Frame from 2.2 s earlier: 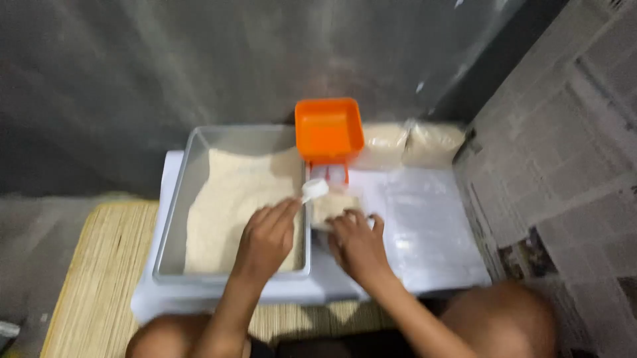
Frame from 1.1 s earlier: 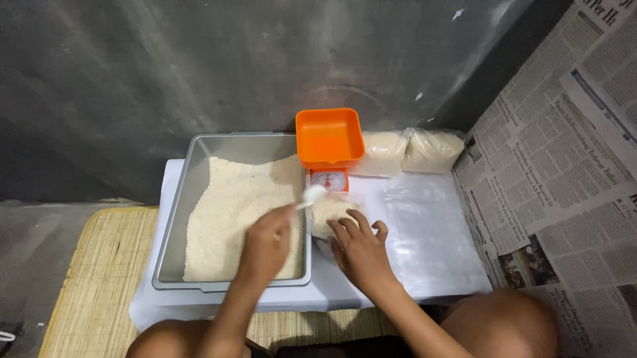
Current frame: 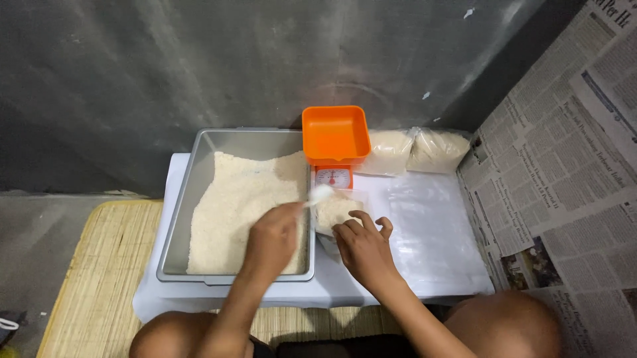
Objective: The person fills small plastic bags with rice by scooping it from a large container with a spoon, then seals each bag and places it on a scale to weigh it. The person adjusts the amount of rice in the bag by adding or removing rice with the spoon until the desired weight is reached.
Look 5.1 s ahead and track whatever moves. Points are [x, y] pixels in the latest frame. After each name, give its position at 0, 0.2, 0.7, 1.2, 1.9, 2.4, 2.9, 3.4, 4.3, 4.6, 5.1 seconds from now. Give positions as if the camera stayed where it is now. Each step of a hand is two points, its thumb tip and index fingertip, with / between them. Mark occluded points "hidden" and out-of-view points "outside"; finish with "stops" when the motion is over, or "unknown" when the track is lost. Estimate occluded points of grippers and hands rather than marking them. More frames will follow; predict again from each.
white plastic scoop: [317, 197] [304, 184] [254, 216] [305, 199] [262, 215] [262, 206] [303, 188] [257, 213] [256, 199] [254, 207] [298, 197]
left hand: [291, 217]/[305, 207] [280, 209]/[289, 194] [241, 226]/[246, 220] [282, 216]/[293, 201] [250, 227]/[254, 221] [241, 216]/[251, 210] [278, 209]/[286, 198] [241, 224]/[250, 219] [245, 218]/[248, 204] [242, 220]/[247, 212] [280, 217]/[284, 199]
right hand: [338, 236]/[336, 232] [327, 246]/[324, 233] [310, 267]/[311, 256] [338, 236]/[336, 224] [312, 272]/[307, 255] [313, 272]/[308, 257] [338, 237]/[336, 227] [310, 274]/[305, 256] [317, 265]/[310, 247] [313, 273]/[310, 255] [337, 239]/[341, 220]

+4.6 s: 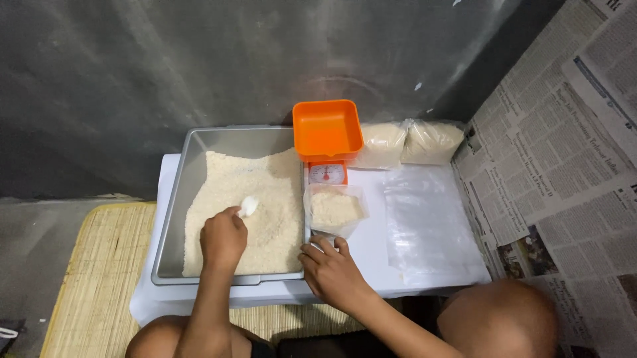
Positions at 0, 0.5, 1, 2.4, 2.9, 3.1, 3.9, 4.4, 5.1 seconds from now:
white plastic scoop: [246, 208] [288, 196] [248, 216] [266, 180] [259, 181] [251, 188] [254, 201] [285, 181] [254, 206]
left hand: [233, 222]/[239, 213] [271, 217]/[274, 199] [237, 229]/[241, 223] [250, 207]/[259, 193] [242, 210]/[251, 193] [240, 211]/[244, 198] [235, 213]/[244, 206] [267, 209]/[271, 192] [234, 215]/[245, 210]
right hand: [307, 272]/[303, 254] [330, 237]/[333, 218] [305, 274]/[299, 260] [346, 325]/[334, 317] [364, 295]/[346, 282] [323, 251]/[300, 241] [313, 262]/[303, 248] [324, 247]/[318, 233] [325, 245]/[319, 235]

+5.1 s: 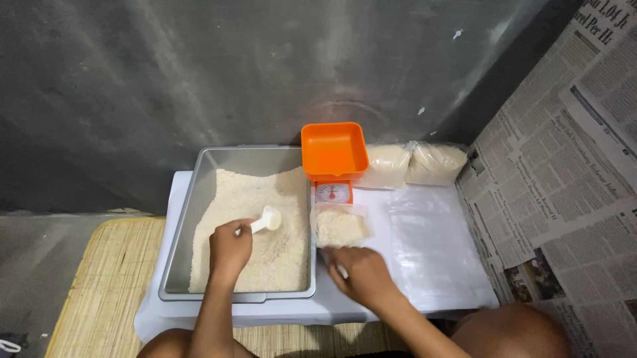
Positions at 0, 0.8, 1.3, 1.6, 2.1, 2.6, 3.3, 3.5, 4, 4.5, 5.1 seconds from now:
white plastic scoop: [264, 222] [262, 231] [266, 219] [318, 212] [265, 230] [271, 221] [264, 231] [258, 224] [290, 212] [264, 205] [265, 231]
left hand: [243, 230]/[254, 225] [251, 242]/[256, 236] [246, 229]/[255, 224] [299, 232]/[304, 219] [252, 241]/[259, 235] [251, 232]/[258, 226] [253, 243]/[258, 236] [247, 238]/[252, 231] [269, 228]/[278, 215] [254, 225]/[255, 212] [253, 239]/[260, 235]
right hand: [333, 263]/[327, 253] [314, 281]/[314, 272] [332, 265]/[327, 243] [348, 247]/[355, 252] [315, 284]/[314, 275] [339, 258]/[339, 235] [314, 282]/[316, 277] [314, 285]/[316, 278] [348, 252]/[348, 237] [317, 278]/[316, 270] [308, 284]/[312, 282]

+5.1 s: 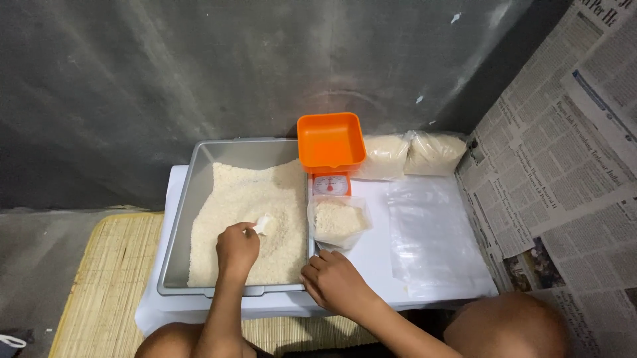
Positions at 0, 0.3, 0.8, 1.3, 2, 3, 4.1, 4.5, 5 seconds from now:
white plastic scoop: [260, 227] [267, 207] [283, 194] [254, 228] [318, 205] [260, 213] [254, 230] [276, 205] [261, 201]
left hand: [248, 234]/[255, 231] [248, 221]/[255, 213] [267, 225]/[271, 205] [242, 240]/[248, 235] [300, 225]/[312, 212] [240, 225]/[249, 219] [243, 241]/[248, 236] [256, 221]/[262, 209] [249, 221]/[254, 210]
right hand: [303, 278]/[308, 276] [329, 248]/[328, 236] [323, 258]/[322, 246] [306, 278]/[304, 265] [345, 243]/[346, 234] [338, 248]/[336, 229] [314, 274]/[310, 259] [346, 242]/[347, 228] [320, 266]/[316, 256]

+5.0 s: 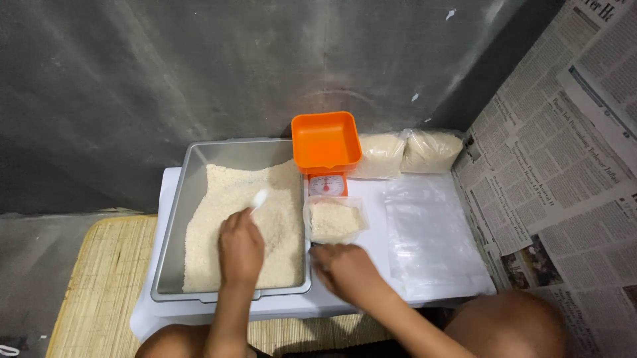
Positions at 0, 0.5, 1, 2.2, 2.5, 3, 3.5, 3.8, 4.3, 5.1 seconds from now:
white plastic scoop: [258, 202] [253, 231] [311, 208] [286, 206] [285, 195] [249, 232] [289, 207] [289, 196] [278, 218] [264, 233]
open clear plastic bag of rice: [335, 222] [335, 222] [335, 222] [335, 222] [335, 222] [335, 222] [335, 222] [335, 222] [335, 222] [350, 225]
left hand: [247, 223]/[252, 211] [243, 240]/[248, 237] [290, 229]/[300, 216] [265, 224]/[276, 208] [272, 223]/[272, 206] [239, 241]/[243, 237] [267, 224]/[277, 210] [271, 225]/[278, 208] [289, 213]/[284, 206] [309, 207]/[301, 216]
right hand: [319, 267]/[315, 257] [328, 261]/[322, 246] [341, 248]/[338, 236] [348, 246]/[346, 229] [332, 252]/[331, 235] [309, 281]/[306, 267] [348, 247]/[346, 235] [330, 260]/[326, 243] [331, 261]/[326, 239] [387, 219]/[385, 218]

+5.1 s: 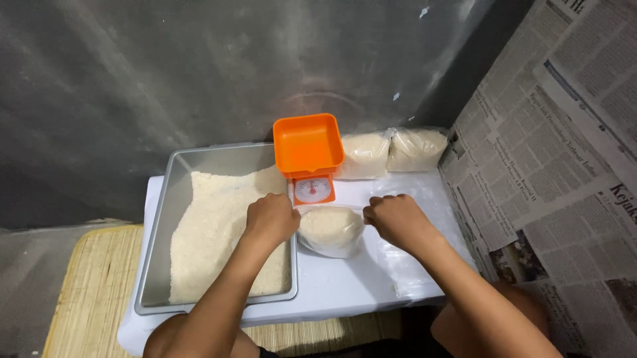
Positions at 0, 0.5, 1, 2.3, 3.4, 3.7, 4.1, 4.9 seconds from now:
white plastic scoop: [241, 243] [233, 254] stops
left hand: [292, 211]/[284, 221] [298, 213]/[290, 217] [294, 225]/[296, 215] [311, 231]/[303, 228] [303, 217]/[294, 205] [301, 216]/[295, 207] [303, 209]/[297, 207] [299, 220]/[287, 213]
right hand: [370, 220]/[369, 219] [372, 224]/[377, 221] [369, 228]/[371, 225] [371, 229]/[372, 223] [370, 214]/[381, 211] [371, 214]/[375, 209] [368, 214]/[370, 208] [374, 214]/[378, 210]

